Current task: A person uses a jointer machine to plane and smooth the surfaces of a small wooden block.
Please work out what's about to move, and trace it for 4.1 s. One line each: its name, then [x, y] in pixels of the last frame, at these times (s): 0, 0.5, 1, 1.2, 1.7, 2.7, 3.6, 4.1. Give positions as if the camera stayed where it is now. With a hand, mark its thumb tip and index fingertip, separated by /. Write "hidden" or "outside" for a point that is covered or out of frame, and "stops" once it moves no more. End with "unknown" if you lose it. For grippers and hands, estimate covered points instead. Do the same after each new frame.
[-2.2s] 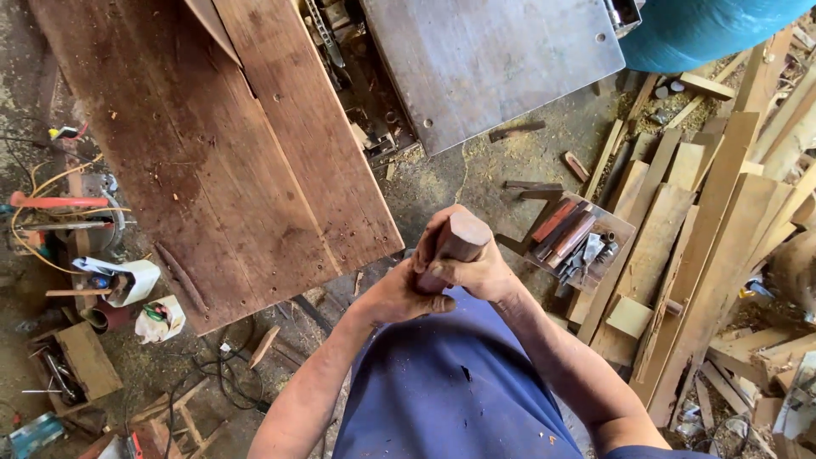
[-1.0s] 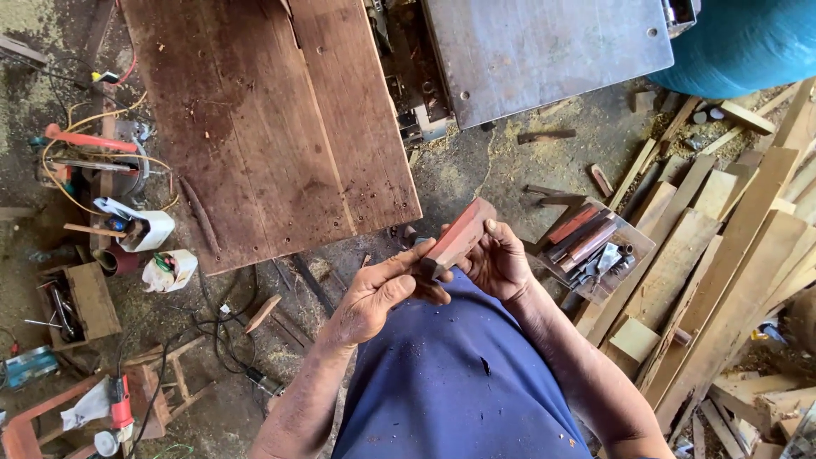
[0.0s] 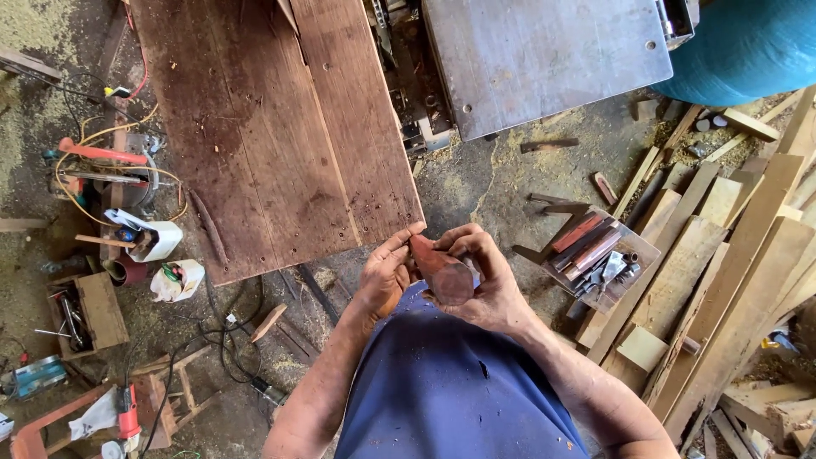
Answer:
reddish-brown wooden block: [440, 269] [436, 261] [401, 194] [358, 151] [341, 94] [321, 57] [324, 62] [320, 57]
left hand: [409, 246]/[420, 222] [408, 243]/[417, 220] [403, 247]/[392, 223] [371, 196]/[365, 188] [355, 154]/[330, 113] [349, 110]/[316, 77] [355, 121]/[321, 87] [345, 114]/[314, 78]
right hand: [425, 294]/[452, 259] [422, 283]/[445, 246] [404, 178]/[407, 166] [357, 170]/[361, 148] [343, 124]/[354, 104] [327, 89]/[334, 62] stops

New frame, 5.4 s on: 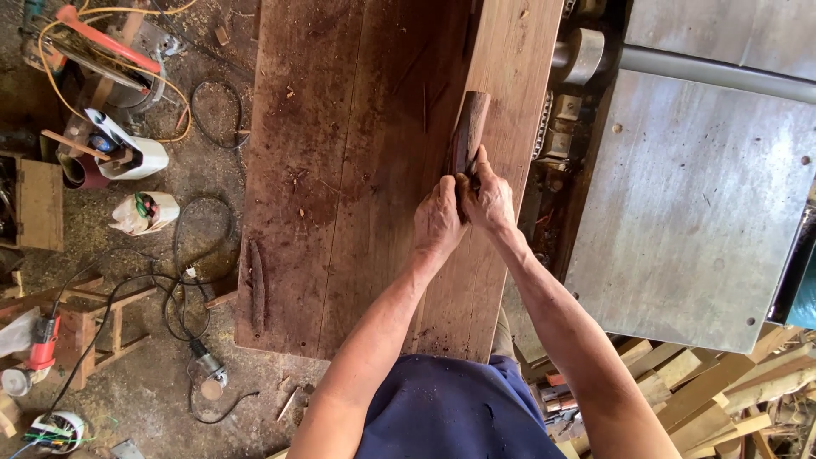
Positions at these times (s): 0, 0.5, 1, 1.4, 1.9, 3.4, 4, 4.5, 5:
reddish-brown wooden block: [469, 138] [462, 273] [445, 355] [446, 363] [441, 348] [452, 273] [452, 224] [455, 190] [455, 184]
left hand: [468, 204]/[458, 188] [445, 316]/[441, 294] [427, 327]/[440, 313] [422, 318]/[428, 302] [420, 316]/[427, 298] [442, 321]/[438, 293] [452, 286]/[448, 263] [456, 254]/[449, 226] [455, 248]/[450, 216]
right hand: [458, 177]/[477, 147] [455, 289]/[474, 245] [443, 361]/[452, 350] [435, 395]/[434, 355] [428, 374]/[432, 332] [449, 291]/[472, 267] [454, 244]/[468, 222] [456, 212]/[467, 193] [455, 205]/[466, 185]

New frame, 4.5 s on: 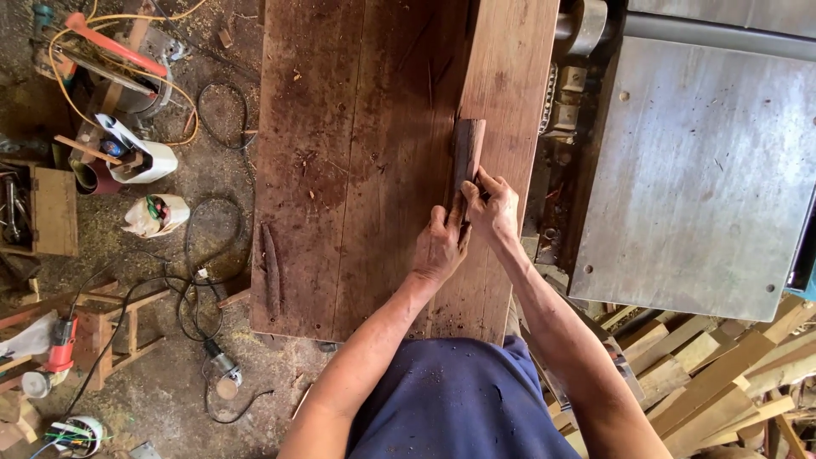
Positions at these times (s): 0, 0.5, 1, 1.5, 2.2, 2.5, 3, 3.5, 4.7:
reddish-brown wooden block: [467, 163] [466, 157] [467, 150] [471, 133] [472, 122] [482, 173] [463, 199] [468, 184] [468, 144]
left hand: [469, 227]/[462, 197] [468, 220]/[462, 189] [468, 215]/[462, 184] [473, 196]/[470, 171] [474, 185]/[471, 163] [466, 241]/[466, 205] [453, 257]/[452, 248] [456, 252]/[460, 213] [466, 226]/[459, 171]
right hand: [467, 186]/[478, 166] [466, 179]/[477, 159] [468, 172]/[478, 155] [471, 156]/[481, 138] [468, 146]/[477, 127] [475, 199]/[485, 183] [470, 230]/[480, 214] [467, 218]/[479, 197] [466, 180]/[476, 162]

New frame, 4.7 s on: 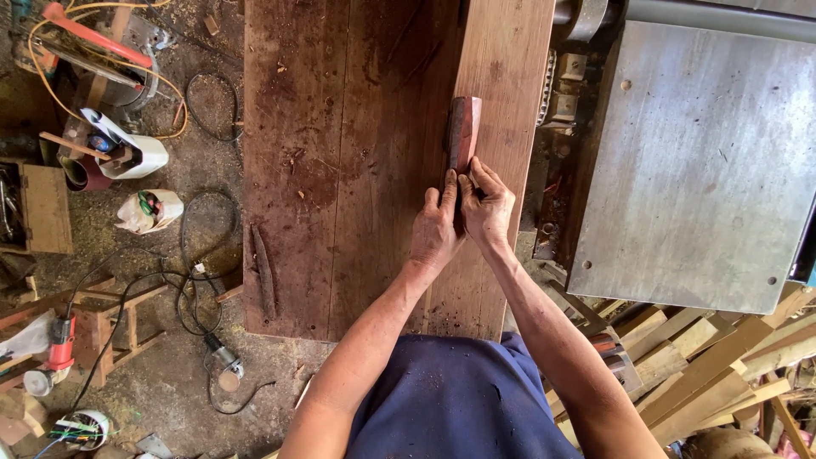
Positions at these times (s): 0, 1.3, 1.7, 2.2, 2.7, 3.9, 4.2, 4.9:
reddish-brown wooden block: [463, 140] [465, 192] [462, 185] [464, 146] [463, 138] [474, 168] [476, 256] [528, 339]
left hand: [462, 225]/[454, 169] [458, 254]/[450, 222] [445, 256]/[446, 219] [458, 231]/[451, 186] [461, 223]/[450, 178] [465, 226]/[453, 205] [460, 306]/[455, 280] [430, 311]/[419, 271]
right hand: [461, 178]/[472, 159] [461, 226]/[484, 199] [455, 218]/[478, 192] [457, 182]/[475, 158] [456, 175]/[472, 149] [464, 196]/[492, 174] [457, 269]/[491, 237] [523, 340]/[524, 314]

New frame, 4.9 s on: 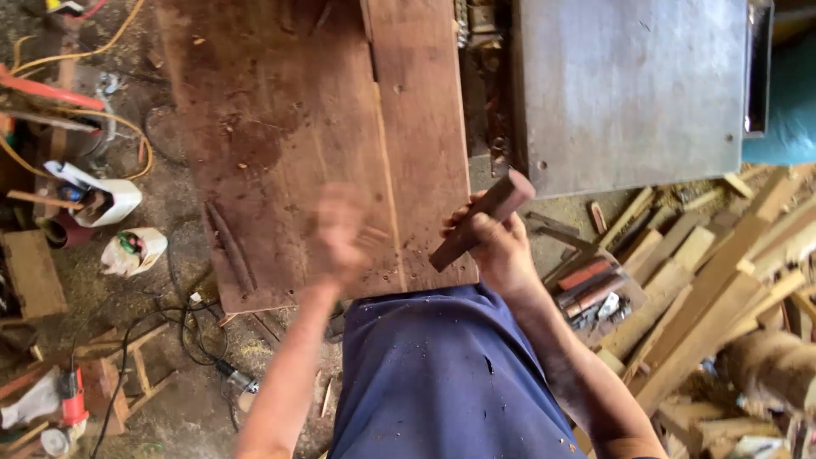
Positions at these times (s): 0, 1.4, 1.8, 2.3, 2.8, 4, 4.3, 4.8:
reddish-brown wooden block: [481, 221] [450, 242] [461, 250] [509, 256] [585, 211] [710, 135] [762, 127] [764, 124]
left hand: [393, 234]/[371, 196] [406, 281]/[398, 258] [413, 277]/[404, 257] [470, 291]/[472, 265] [541, 249]/[553, 237] [716, 207]/[726, 156] [721, 205]/[742, 156] [752, 199]/[742, 156]
right hand: [474, 220]/[473, 199] [469, 245]/[463, 216] [537, 239]/[509, 188] [542, 229]/[551, 199] [557, 236]/[562, 191] [718, 130]/[699, 85] [775, 137]/[716, 89] [758, 146]/[725, 85]

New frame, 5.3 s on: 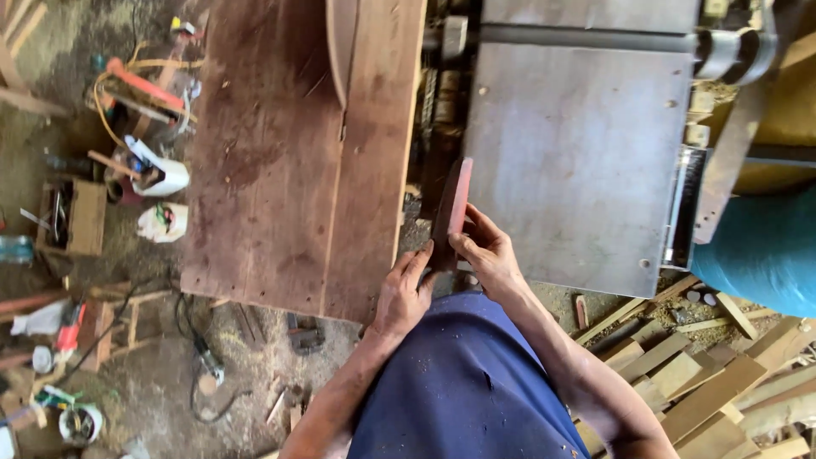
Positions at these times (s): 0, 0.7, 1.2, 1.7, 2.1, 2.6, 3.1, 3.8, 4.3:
reddish-brown wooden block: [451, 212] [355, 188] [350, 154] [348, 139] [345, 134] [344, 126] [343, 120] [344, 109] [348, 101]
left hand: [436, 271]/[433, 243] [350, 236]/[345, 216] [349, 205]/[344, 186] [346, 191]/[342, 172] [343, 186]/[338, 166] [342, 177]/[338, 159] [338, 162]/[356, 173] [341, 143]/[356, 154] [347, 138]/[360, 147]
right hand: [449, 235]/[460, 205] [359, 217]/[365, 198] [349, 181]/[358, 163] [344, 166]/[358, 149] [342, 161]/[356, 145] [344, 155]/[356, 138] [344, 149]/[356, 131] [348, 140]/[360, 122] [351, 131]/[364, 115]

